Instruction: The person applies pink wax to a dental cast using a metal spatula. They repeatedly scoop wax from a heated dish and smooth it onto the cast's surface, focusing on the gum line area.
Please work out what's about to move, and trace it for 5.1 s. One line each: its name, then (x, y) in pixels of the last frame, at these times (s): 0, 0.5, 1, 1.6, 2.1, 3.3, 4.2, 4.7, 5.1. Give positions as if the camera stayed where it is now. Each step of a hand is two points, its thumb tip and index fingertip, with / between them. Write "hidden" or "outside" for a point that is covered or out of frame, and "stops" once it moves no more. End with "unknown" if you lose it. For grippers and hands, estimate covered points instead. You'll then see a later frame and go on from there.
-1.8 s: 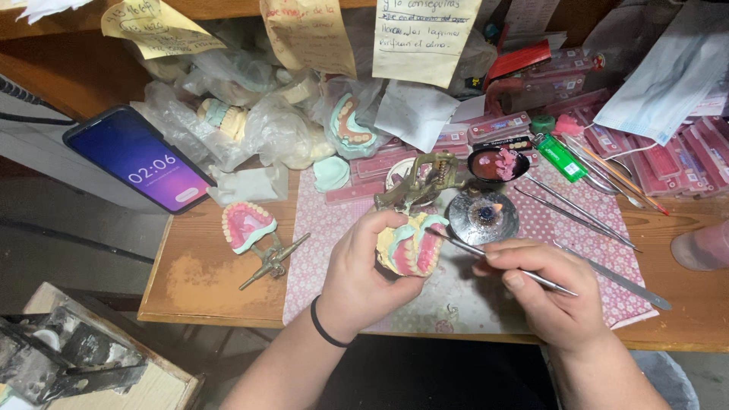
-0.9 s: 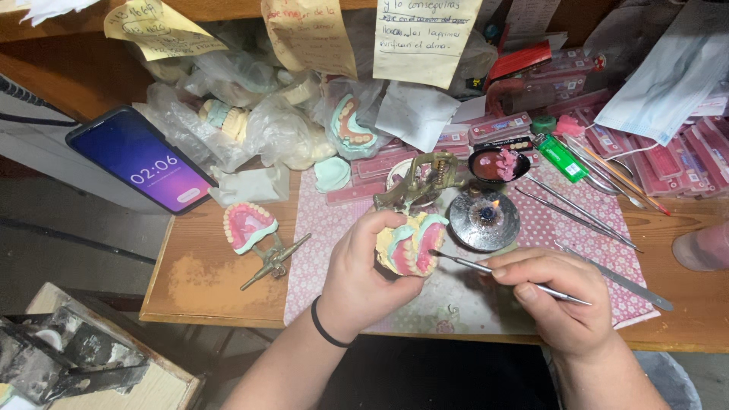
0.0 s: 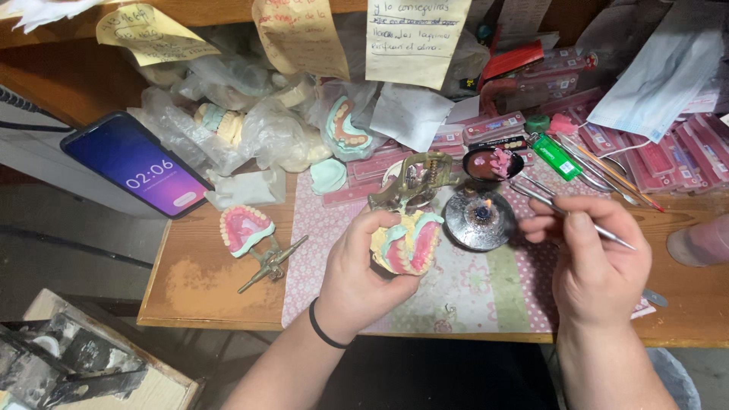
metal wax spatula: (571, 215) (503, 274) (500, 280) (491, 280) (490, 266) (505, 266) (580, 220) (567, 210) (523, 263)
left hand: (410, 273)/(392, 220) (410, 271)/(390, 220) (409, 273)/(388, 220) (408, 273)/(391, 220) (409, 272)/(391, 220) (408, 273)/(389, 217) (424, 269)/(389, 226) (421, 271)/(384, 222) (416, 265)/(382, 226)
right hand: (571, 211)/(560, 204) (513, 286)/(495, 276) (511, 292)/(491, 283) (501, 292)/(481, 282) (497, 281)/(483, 267) (515, 279)/(498, 264) (578, 214)/(562, 208) (564, 204)/(552, 200) (532, 277)/(514, 261)

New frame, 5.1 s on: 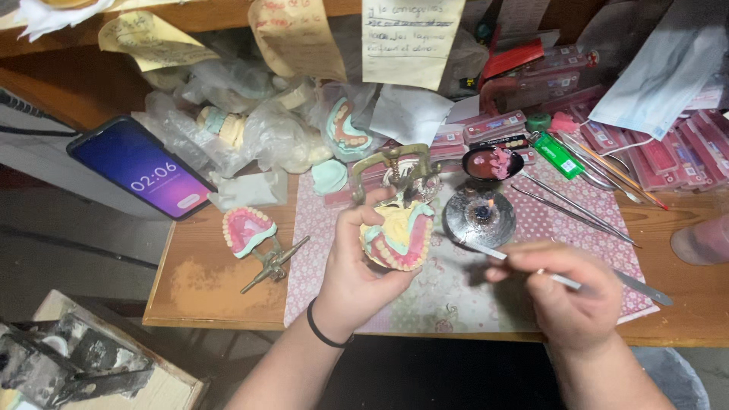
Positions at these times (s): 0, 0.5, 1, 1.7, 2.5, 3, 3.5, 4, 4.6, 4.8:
dental cast with pink wax denture on brass articulator: (394, 220) (394, 218) (394, 217) (400, 219) (405, 222) stops
metal wax spatula: (522, 263) (521, 262) (554, 232) (559, 234) (507, 264) (499, 259) (497, 266) (497, 266) (499, 274) (541, 259)
left hand: (415, 266)/(381, 227) (409, 265)/(379, 224) (418, 266)/(375, 221) (423, 272)/(365, 189) (422, 267)/(375, 186) (417, 269)/(378, 189) stops
right hand: (531, 277)/(513, 261) (537, 282)/(515, 264) (560, 221)/(545, 225) (563, 224)/(548, 225) (514, 277)/(496, 261) (501, 270)/(485, 256) (495, 275)/(481, 265) (497, 279)/(481, 265) (499, 288)/(482, 274) (530, 254)/(517, 251)

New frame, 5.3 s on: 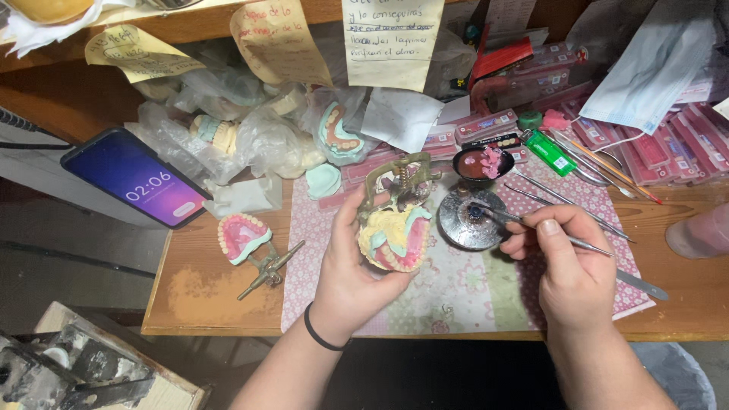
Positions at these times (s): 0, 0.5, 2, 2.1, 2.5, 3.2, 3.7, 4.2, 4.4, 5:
metal wax spatula: (540, 229) (543, 231) (529, 265) (491, 286) (480, 286) (479, 285) (476, 290) (537, 230) (544, 226) (547, 227)
left hand: (412, 265)/(363, 191) (412, 265)/(354, 191) (413, 266)/(351, 191) (413, 267)/(349, 195) (412, 267)/(344, 195) stops
right hand: (545, 219)/(529, 223) (547, 221)/(532, 224) (527, 264)/(510, 261) (497, 300)/(471, 284) (483, 299)/(458, 286) (482, 294)/(458, 284) (480, 304)/(454, 291) (536, 223)/(525, 222) (548, 217)/(532, 218) (551, 219)/(534, 220)

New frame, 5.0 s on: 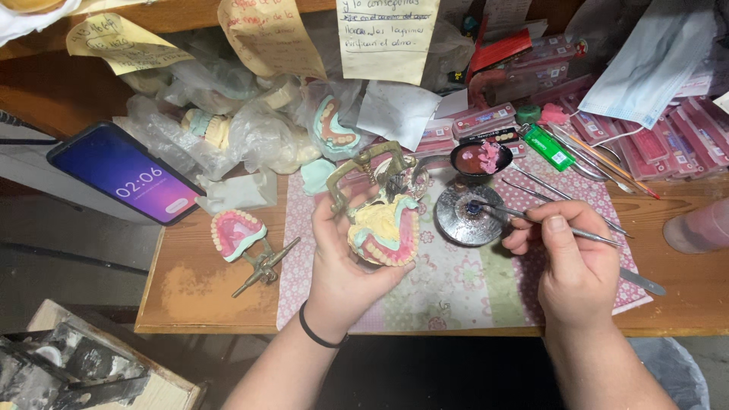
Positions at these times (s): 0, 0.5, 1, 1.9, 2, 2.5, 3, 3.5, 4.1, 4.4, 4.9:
metal wax spatula: (546, 224) (545, 224) (544, 224) (491, 281) (486, 280) (486, 278) (487, 284) (480, 288) stops
left hand: (408, 261)/(335, 193) (410, 263)/(343, 189) (409, 262)/(341, 192) (413, 269)/(351, 194) (412, 269)/(349, 194) (411, 267)/(350, 194) (408, 264)/(344, 192) (406, 261)/(345, 191) (405, 260)/(343, 195) stops
right hand: (550, 216)/(533, 216) (549, 216)/(533, 216) (549, 217)/(533, 217) (500, 291)/(472, 281) (494, 291)/(468, 281) (495, 288)/(469, 278) (493, 295)/(470, 284) (485, 299)/(463, 288) stops

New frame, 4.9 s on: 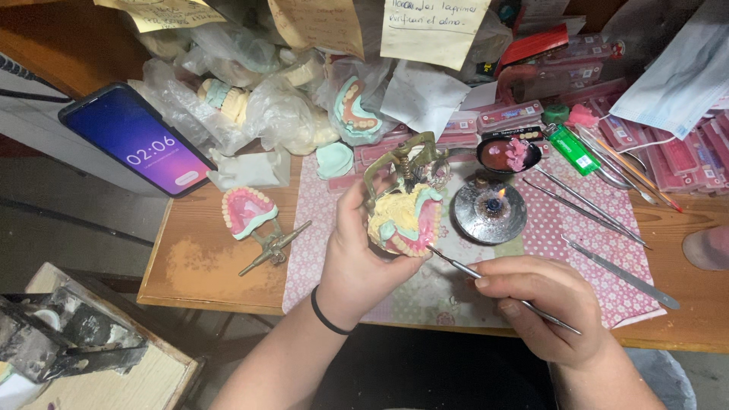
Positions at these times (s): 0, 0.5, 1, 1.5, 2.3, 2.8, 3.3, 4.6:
metal wax spatula: (503, 289) (506, 289) (521, 281) (524, 276) (515, 281) (617, 254) (592, 234) (591, 200)
left hand: (426, 254)/(365, 183) (425, 253)/(365, 182) (428, 256)/(370, 183) (431, 255)/(371, 183) (432, 257)/(371, 181) (436, 256)/(381, 180) (439, 256)/(378, 184) (439, 260)/(384, 184)
right hand: (507, 303)/(481, 288) (512, 300)/(488, 285) (525, 294)/(501, 273) (528, 289)/(502, 268) (520, 291)/(496, 273) (610, 245)/(597, 239) (585, 226)/(574, 227) (598, 194)/(577, 185)

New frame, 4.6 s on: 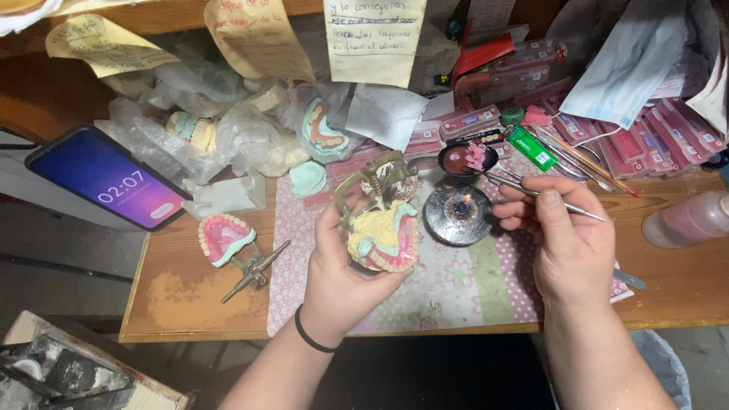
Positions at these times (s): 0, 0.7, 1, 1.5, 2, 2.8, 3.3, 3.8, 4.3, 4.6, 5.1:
metal wax spatula: (540, 195) (505, 256) (484, 264) (487, 272) (525, 231) (496, 256) (476, 263) (473, 260) (471, 271) (470, 287) (466, 282)
right hand: (544, 189)/(527, 182) (508, 262)/(490, 248) (493, 276)/(472, 266) (497, 282)/(477, 275) (534, 239)/(520, 224) (499, 267)/(482, 253) (481, 273)/(464, 259) (476, 274)/(462, 257) (477, 285)/(461, 270) (479, 308)/(457, 285) (473, 302)/(455, 281)

